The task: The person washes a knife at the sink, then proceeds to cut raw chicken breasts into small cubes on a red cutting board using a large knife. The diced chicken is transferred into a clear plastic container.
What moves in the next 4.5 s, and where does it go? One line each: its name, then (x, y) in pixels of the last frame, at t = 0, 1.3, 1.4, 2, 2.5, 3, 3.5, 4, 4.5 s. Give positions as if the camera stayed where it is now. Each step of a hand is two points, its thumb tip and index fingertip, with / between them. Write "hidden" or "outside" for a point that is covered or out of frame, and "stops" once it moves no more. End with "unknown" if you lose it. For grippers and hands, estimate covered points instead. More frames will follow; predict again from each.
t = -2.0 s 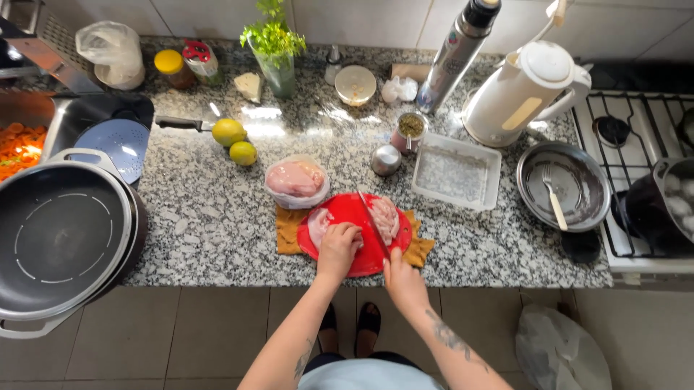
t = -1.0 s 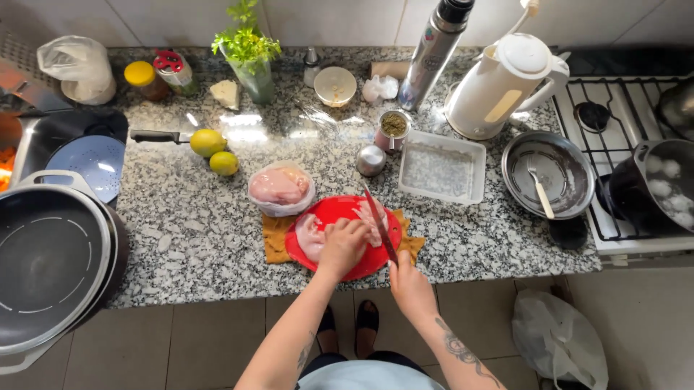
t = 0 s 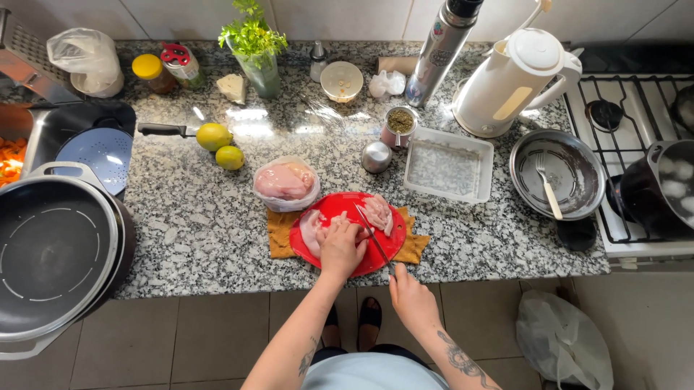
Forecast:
large kitchen knife: (378, 245) (397, 239) (397, 240) (365, 223) (365, 235) (408, 224) (398, 246) (369, 220) (373, 242)
left hand: (364, 239)/(358, 235) (363, 224)/(367, 205) (364, 226)/(366, 212) (364, 240)/(363, 233) (358, 240)/(357, 236) (367, 229)/(369, 227) (372, 229)/(364, 231) (369, 238)/(366, 231) (364, 239)/(361, 235)
right hand: (389, 281)/(397, 276) (406, 281)/(415, 281) (406, 282)/(415, 282) (376, 259)/(383, 252) (373, 274)/(382, 267) (412, 265)/(420, 263) (406, 286)/(415, 287) (380, 258)/(386, 252) (383, 279)/(390, 269)

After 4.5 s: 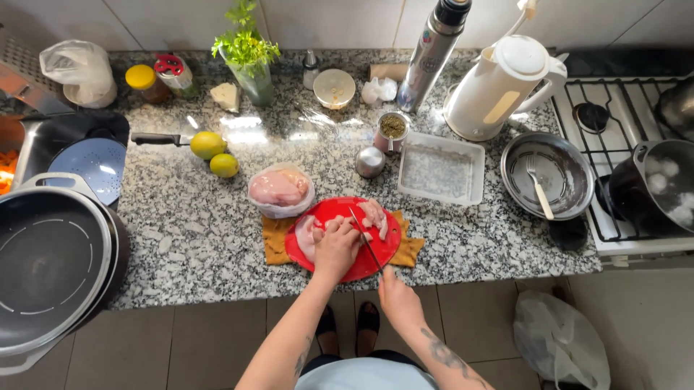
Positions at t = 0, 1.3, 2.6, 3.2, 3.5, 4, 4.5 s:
large kitchen knife: (369, 246) (403, 243) (378, 240) (377, 248) (368, 229) (370, 247) (402, 241)
pile of cut chicken pieces: (356, 223) (370, 217) (354, 223) (353, 224) (351, 225) (351, 222) (359, 221)
left hand: (360, 243)/(357, 239) (363, 225)/(365, 214) (370, 245)/(371, 244) (367, 245)/(363, 246) (365, 244)/(366, 244) (360, 247)/(361, 244) (373, 237)/(374, 232)
right hand: (379, 283)/(386, 272) (410, 287)/(417, 284) (386, 280)/(394, 269) (388, 292)/(398, 286) (376, 272)/(385, 263) (378, 286)/(388, 274) (409, 284)/(418, 285)

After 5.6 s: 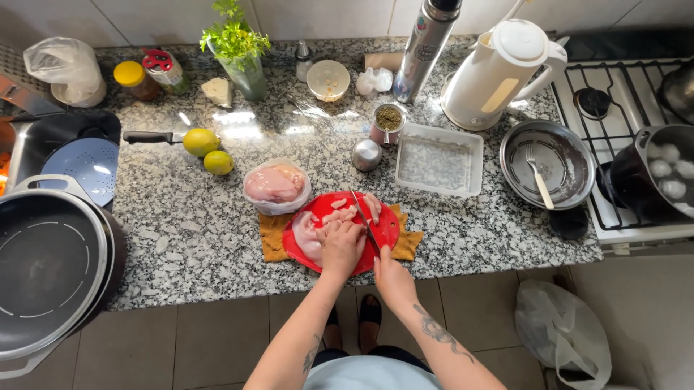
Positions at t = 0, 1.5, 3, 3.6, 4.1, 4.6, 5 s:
large kitchen knife: (367, 224) (407, 237) (393, 242) (388, 221) (371, 215) (381, 232) (373, 223)
left hand: (363, 236)/(362, 232) (365, 222)/(363, 218) (380, 232)/(378, 230) (373, 243)/(373, 228) (370, 238)/(368, 231) stops
right hand: (377, 262)/(385, 255) (412, 278)/(419, 275) (402, 283)/(411, 282) (394, 262)/(401, 256) (378, 252)/(387, 240) (389, 274)/(399, 263) (380, 260)/(387, 254)

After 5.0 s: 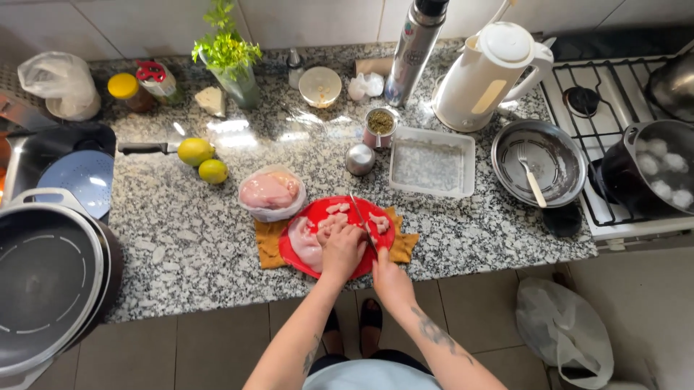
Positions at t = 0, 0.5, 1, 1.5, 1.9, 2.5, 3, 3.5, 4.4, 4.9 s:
large kitchen knife: (365, 225) (368, 242) (398, 228) (388, 236) (385, 242) (399, 248) (419, 248) (473, 179) (474, 154) (442, 205)
red cutting board: (337, 238) (337, 238) (337, 238) (337, 238) (339, 238) (335, 240) (371, 236) (429, 201) (413, 203) (340, 236)
raw chicken breast piece: (305, 244) (305, 244) (316, 253) (313, 256) stops
pile of cut chicken pieces: (339, 221) (341, 221) (343, 231) (343, 231) (343, 231) (343, 231) (379, 220) (435, 169) (431, 159) (431, 159)
left hand: (363, 243)/(361, 236) (357, 241)/(357, 241) (329, 216)/(330, 202) (308, 254)/(300, 226) (294, 236)/(284, 231) (280, 236)/(278, 235) (316, 233)/(328, 237) (405, 196)/(408, 200) (386, 204)/(390, 207) (295, 233)/(295, 232)
right hand: (373, 262)/(380, 256) (374, 279)/(382, 274) (402, 263)/(408, 260) (400, 277)/(409, 277) (394, 283)/(403, 283) (406, 290)/(411, 287) (455, 285)/(451, 267) (512, 197)/(494, 178) (507, 180)/(493, 157) (472, 237)/(464, 212)

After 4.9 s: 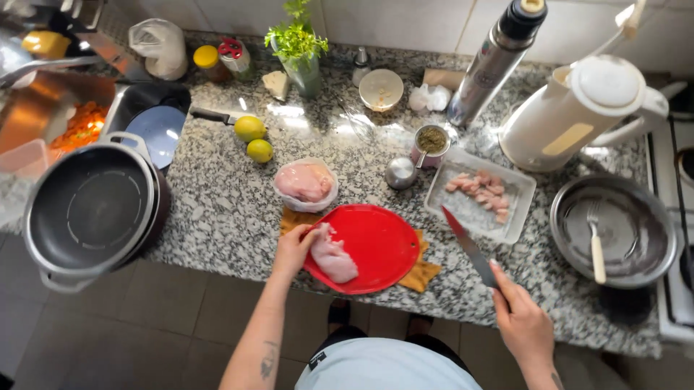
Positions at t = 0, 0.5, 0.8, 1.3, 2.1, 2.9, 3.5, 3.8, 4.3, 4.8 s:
large kitchen knife: (472, 250) (399, 272) (400, 275) (387, 275) (375, 248) (367, 244) (368, 248) (366, 249) (359, 255) (360, 241)
raw chicken breast piece: (333, 257) (339, 247) (344, 248) (348, 247) (348, 241) (345, 246) stops
left hand: (316, 235)/(317, 233) (353, 264)/(357, 255) (350, 261)/(349, 258) (372, 252)/(374, 244) (364, 255)/(366, 243) (356, 257)/(356, 243) (356, 258)/(359, 246) (354, 258)/(358, 246) (347, 261)/(349, 249) (348, 259)/(350, 248)
right hand: (495, 296)/(494, 266) (405, 316)/(411, 308) (402, 320)/(411, 309) (386, 319)/(396, 315) (374, 295)/(383, 289) (367, 283)/(379, 274) (367, 290)/(376, 282) (368, 290)/(376, 280) (357, 298)/(366, 297) (360, 291)/(370, 281)

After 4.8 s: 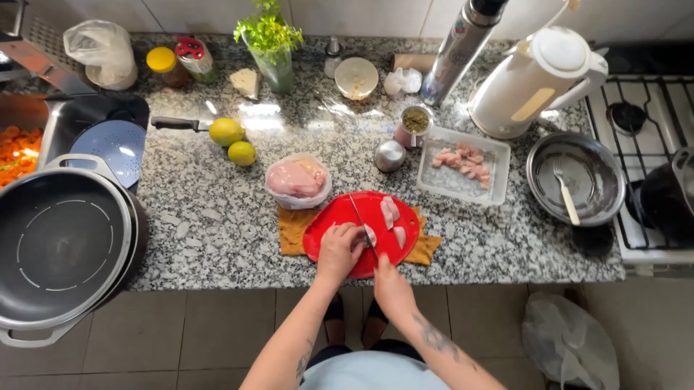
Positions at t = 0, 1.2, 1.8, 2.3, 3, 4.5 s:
large kitchen knife: (364, 227) (376, 224) (364, 216) (372, 215) (362, 225) (364, 228)
right hand: (374, 275)/(381, 264) (381, 258)/(386, 245) (374, 255)/(380, 247) (381, 252)/(389, 242) (372, 267)/(378, 263) (377, 265)/(385, 251)

